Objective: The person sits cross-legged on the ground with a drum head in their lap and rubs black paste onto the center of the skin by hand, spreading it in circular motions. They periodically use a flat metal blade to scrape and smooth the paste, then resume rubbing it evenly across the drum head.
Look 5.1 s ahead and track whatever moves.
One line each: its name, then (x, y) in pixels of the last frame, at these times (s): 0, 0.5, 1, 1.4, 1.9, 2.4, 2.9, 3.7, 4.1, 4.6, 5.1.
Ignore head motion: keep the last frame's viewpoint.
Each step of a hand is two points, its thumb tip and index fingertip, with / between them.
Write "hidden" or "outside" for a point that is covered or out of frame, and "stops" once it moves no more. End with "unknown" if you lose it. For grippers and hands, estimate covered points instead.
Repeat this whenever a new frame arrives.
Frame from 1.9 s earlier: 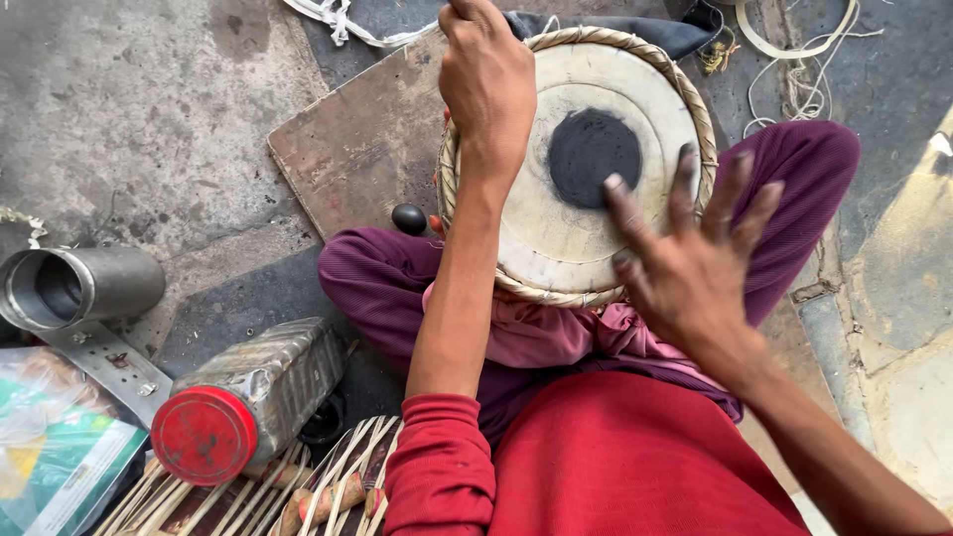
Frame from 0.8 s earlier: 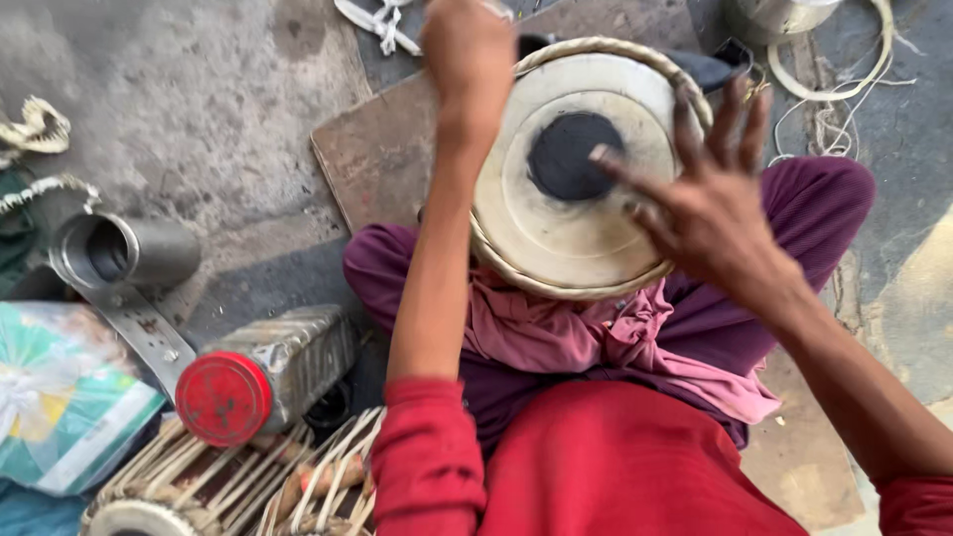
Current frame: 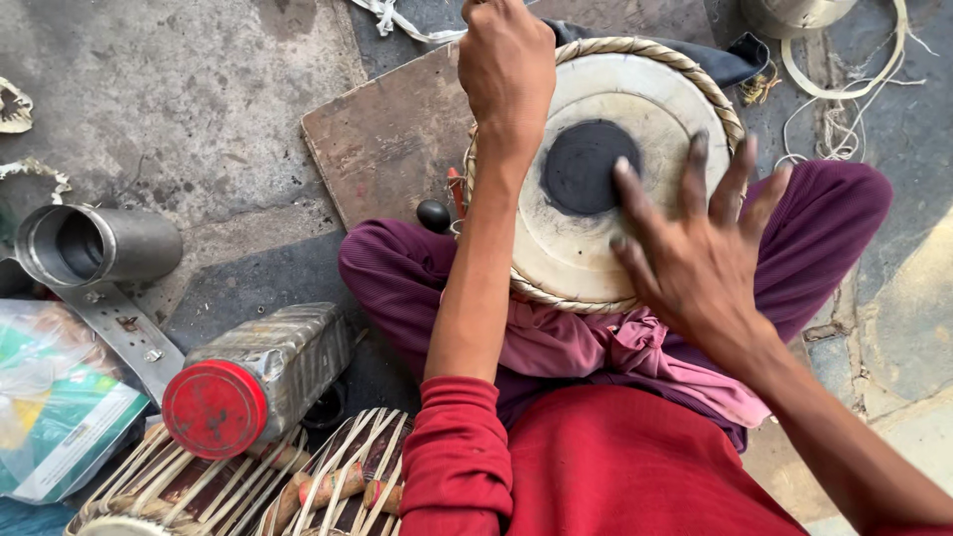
left hand: (505, 11)/(495, 5) (505, 5)/outside (502, 0)/outside outside outside outside outside outside outside outside outside
right hand: (607, 238)/(607, 172) (604, 236)/(605, 170) (575, 236)/(576, 173) (582, 247)/(585, 184) (579, 226)/(572, 165) (591, 213)/(585, 157) (608, 222)/(605, 170) (604, 221)/(602, 167) (602, 212)/(597, 157) (603, 209)/(595, 151) (588, 216)/(578, 161)

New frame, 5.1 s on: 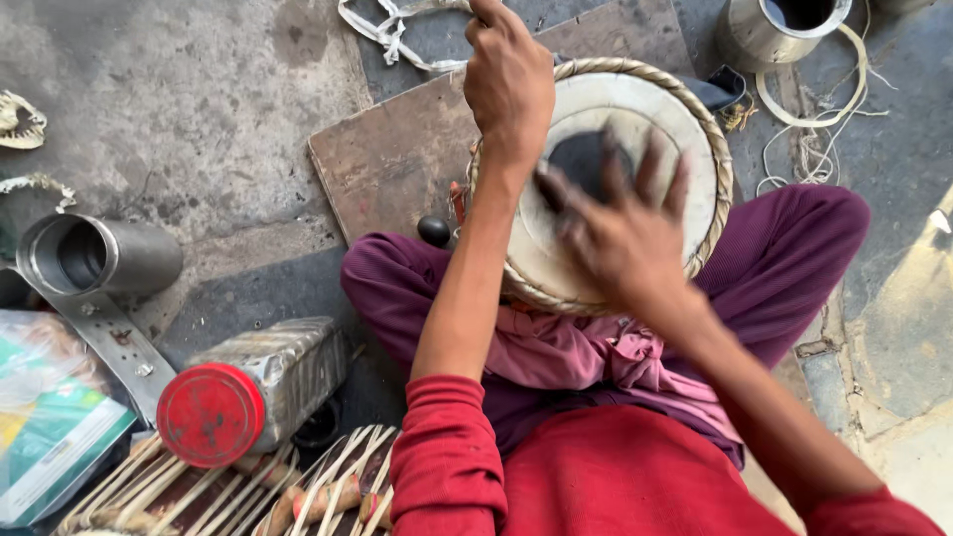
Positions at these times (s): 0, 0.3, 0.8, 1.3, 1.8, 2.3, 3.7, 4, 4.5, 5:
tabla drum with black center patch: (600, 186) (601, 183) (599, 183) (599, 183) (593, 181) (593, 180) (595, 171) (593, 172) (594, 165) (597, 165)
left hand: (512, 25)/(483, 9) (516, 25)/(493, 9) (514, 22)/(484, 6) (512, 23)/(485, 8) (510, 18)/(484, 5) (507, 21)/(473, 0) (510, 7)/(496, 5) (508, 5)/outside (501, 5)/(500, 24) outside/(505, 25)
right hand: (585, 231)/(574, 179) (586, 227)/(577, 175) (589, 217)/(582, 166) (594, 232)/(595, 173) (578, 202)/(573, 148) (573, 213)/(568, 164) (605, 222)/(599, 169) (605, 222)/(592, 172) (604, 208)/(592, 157) (607, 213)/(595, 162)

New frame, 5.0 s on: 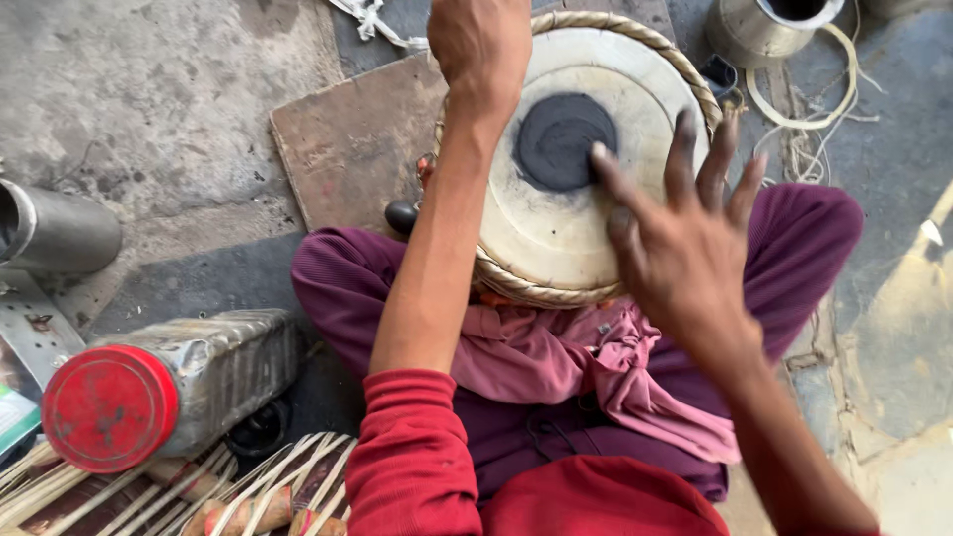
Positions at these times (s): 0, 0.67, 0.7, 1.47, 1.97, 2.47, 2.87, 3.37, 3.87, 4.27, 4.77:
left hand: outside/(488, 5) outside outside outside/(507, 5) outside outside outside outside outside outside outside
right hand: (588, 198)/(577, 145) (588, 199)/(580, 149) (591, 204)/(584, 151) (604, 189)/(597, 137) (594, 194)/(585, 139) (569, 210)/(553, 156) (583, 229)/(578, 167) (592, 223)/(586, 161) (594, 223)/(592, 162) (603, 187)/(596, 128) (612, 198)/(611, 129)

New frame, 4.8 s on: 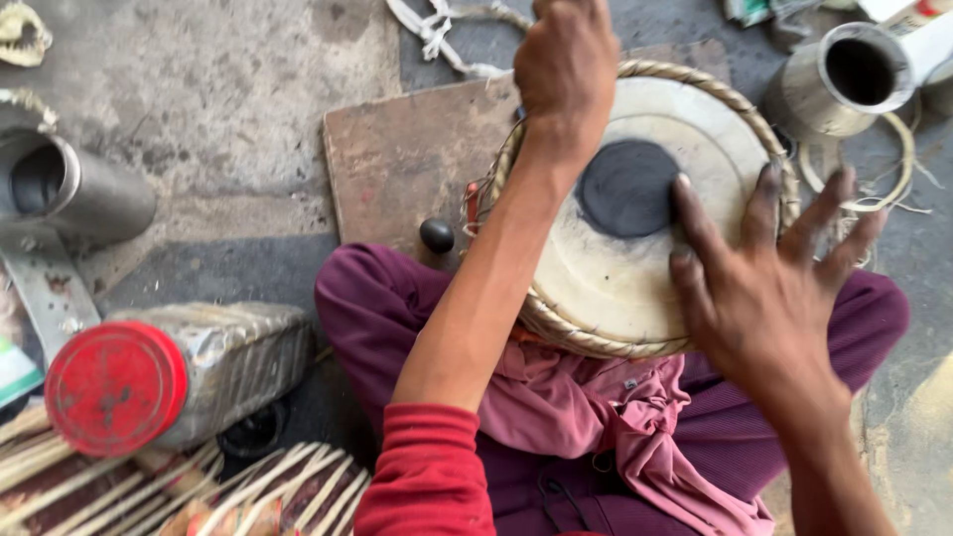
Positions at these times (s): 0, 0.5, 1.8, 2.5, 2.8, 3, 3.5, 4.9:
tabla drum with black center patch: (640, 208) (642, 204) (629, 203) (641, 252) (646, 268) (647, 270) (644, 265) (642, 260)
left hand: (586, 10)/(572, 16) (586, 13)/(568, 20) (567, 10)/(562, 33) (586, 71)/(577, 96) (578, 87)/(575, 106) (581, 92)/(575, 108) (579, 94)/(570, 107) (601, 94)/(583, 126)
right hand: (663, 253)/(670, 185) (649, 254)/(649, 184) (641, 227)/(641, 164) (646, 431)/(646, 338) (674, 443)/(667, 365) (672, 459)/(667, 394) (626, 400)/(617, 304) (619, 339)/(610, 285)

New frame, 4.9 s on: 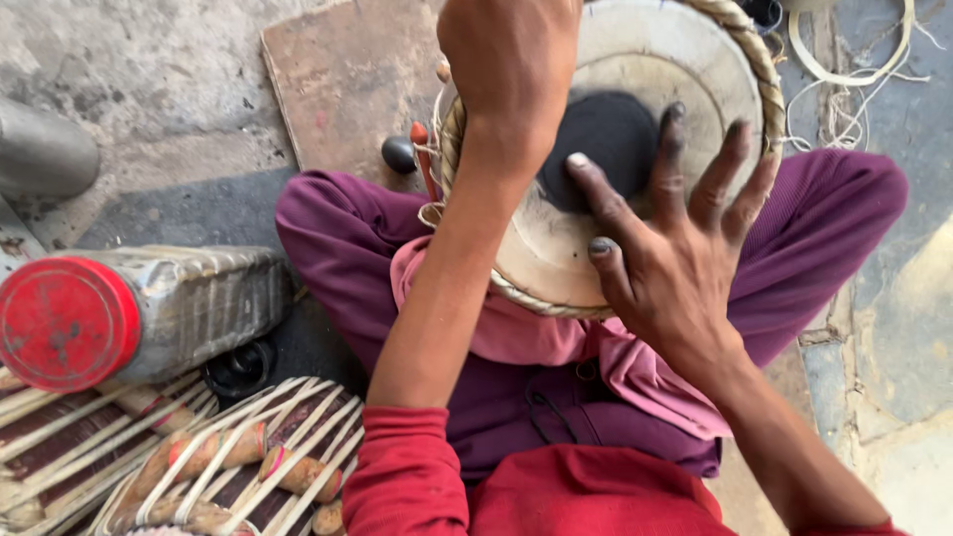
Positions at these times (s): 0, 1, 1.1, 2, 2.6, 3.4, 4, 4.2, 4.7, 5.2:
tabla drum with black center patch: (614, 152) (596, 135) (592, 126) (567, 83) (581, 75) stops
flat metal blade: hidden hidden hidden hidden (842, 209) outside (929, 275) (930, 279) (925, 296) (919, 307)
left hand: outside/(540, 4) outside outside outside (690, 270)/(721, 259) (798, 196)/(776, 221) (747, 240)/(747, 262) (748, 246)/(748, 268) (754, 258)/(742, 282) (747, 262)/(736, 281)
right hand: (593, 238)/(582, 183) (601, 168)/(609, 93) (614, 191)/(632, 108) (857, 232)/(811, 189) (871, 232)/(827, 171) (841, 257)/(845, 204) (792, 299)/(790, 256) (793, 303)/(792, 257) (792, 315)/(777, 286) (788, 315)/(779, 290)

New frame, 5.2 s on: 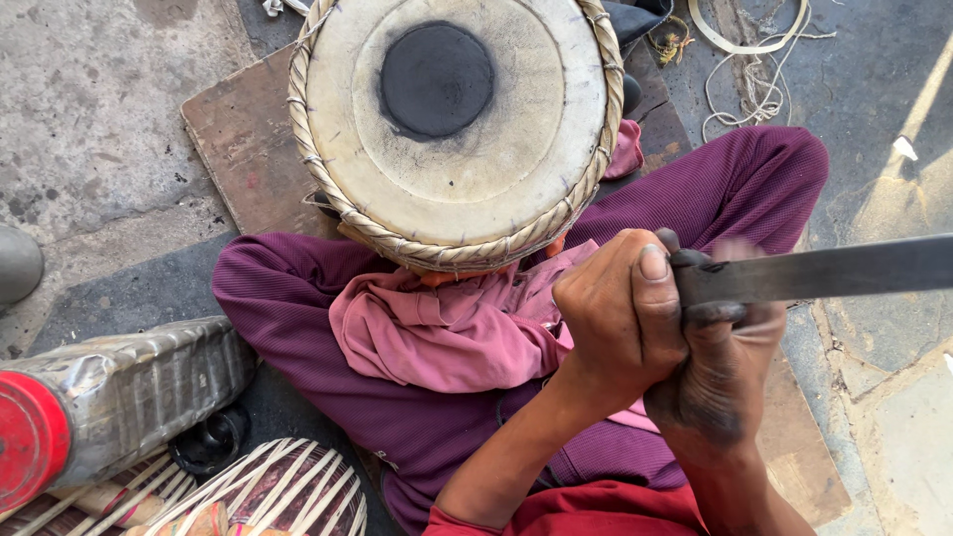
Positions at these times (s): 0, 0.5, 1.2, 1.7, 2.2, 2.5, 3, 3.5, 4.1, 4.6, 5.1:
flat metal blade: (819, 272) (814, 302) (805, 297) (778, 342) (699, 327) (222, 129) (284, 112) (262, 58) stops
left hand: (653, 256)/(657, 274) (661, 259)/(659, 272) (646, 273)/(636, 281) (719, 309)/(694, 302) (653, 300)/(631, 296) (175, 201)/(219, 189) (278, 138)/(280, 147) (327, 79)/(295, 35) (391, 95)/(354, 44) (378, 84)/(343, 40) (354, 74)/(320, 14)
right hand: (707, 300)/(703, 274) (713, 330)/(672, 218) (719, 327)/(724, 305) (760, 365)/(741, 278) (837, 191)/(818, 195) (721, 73)/(730, 93) (739, 92)/(749, 51) (528, 168)/(526, 100) (531, 139)/(527, 91) (517, 150)/(500, 87) (610, 36)/outside

